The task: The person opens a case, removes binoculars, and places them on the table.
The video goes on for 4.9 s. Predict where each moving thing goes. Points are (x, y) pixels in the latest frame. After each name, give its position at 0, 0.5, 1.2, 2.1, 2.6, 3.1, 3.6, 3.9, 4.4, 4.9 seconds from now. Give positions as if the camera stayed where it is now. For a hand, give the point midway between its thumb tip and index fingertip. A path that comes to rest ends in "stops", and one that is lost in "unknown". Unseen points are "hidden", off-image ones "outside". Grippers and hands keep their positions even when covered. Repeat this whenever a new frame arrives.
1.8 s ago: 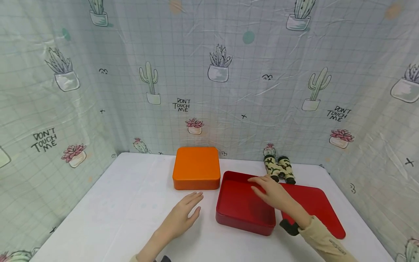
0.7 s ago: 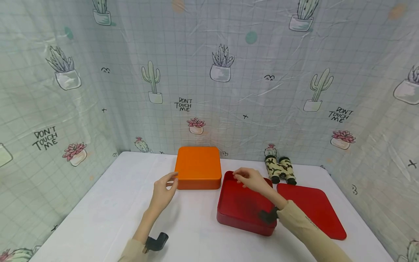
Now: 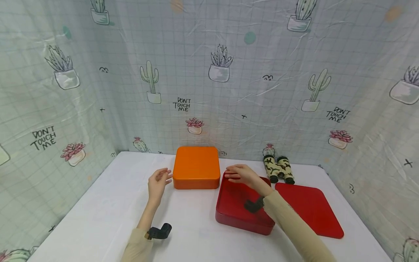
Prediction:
right hand: (227, 169) (225, 167) (223, 165) (223, 166) (222, 165) (219, 162) (217, 164) (217, 164) (220, 166) (219, 167)

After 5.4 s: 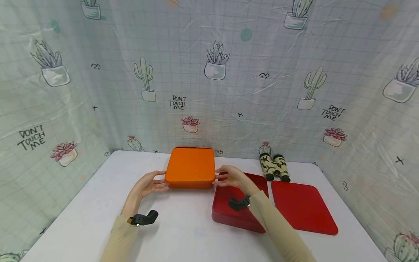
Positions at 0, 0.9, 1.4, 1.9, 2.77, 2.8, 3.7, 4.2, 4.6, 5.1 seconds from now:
orange square lid: (191, 165) (191, 169) (192, 174) (191, 176) (190, 183) (190, 183) (185, 197) (179, 207) (177, 210) (177, 211)
left hand: (161, 172) (161, 176) (160, 180) (160, 182) (156, 190) (156, 190) (149, 201) (143, 206) (142, 209) (144, 210)
right hand: (216, 170) (217, 173) (218, 177) (219, 179) (219, 187) (219, 187) (216, 202) (212, 212) (210, 216) (209, 219)

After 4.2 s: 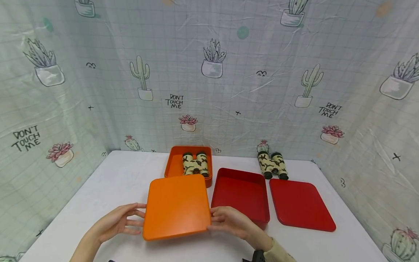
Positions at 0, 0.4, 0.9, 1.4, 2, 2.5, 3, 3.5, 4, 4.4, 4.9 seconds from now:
orange square lid: (177, 207) (175, 211) (176, 212) (176, 213) (177, 214) (179, 215) stops
right hand: (210, 211) (209, 215) (208, 218) (207, 220) (209, 224) (211, 223) (211, 225) (211, 224) (212, 218) (216, 211) (222, 198)

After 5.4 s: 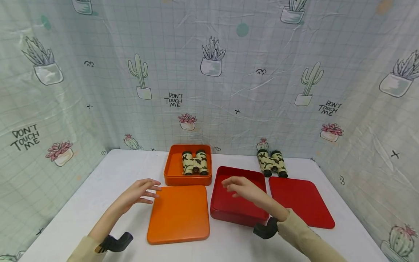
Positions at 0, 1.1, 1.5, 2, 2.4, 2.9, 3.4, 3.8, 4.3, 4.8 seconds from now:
left hand: (157, 184) (167, 165) (174, 163) (180, 164) (187, 165) (193, 165) stops
right hand: (224, 186) (222, 171) (218, 171) (214, 174) (210, 178) (208, 182) stops

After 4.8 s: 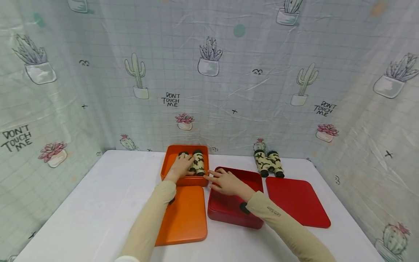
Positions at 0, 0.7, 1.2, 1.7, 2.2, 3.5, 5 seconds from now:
camouflage binoculars: (192, 163) (190, 161) (188, 159) (188, 157) (182, 158) (162, 170) (137, 178)
left hand: (193, 166) (191, 164) (189, 160) (188, 160) (183, 161) (163, 173) (137, 180)

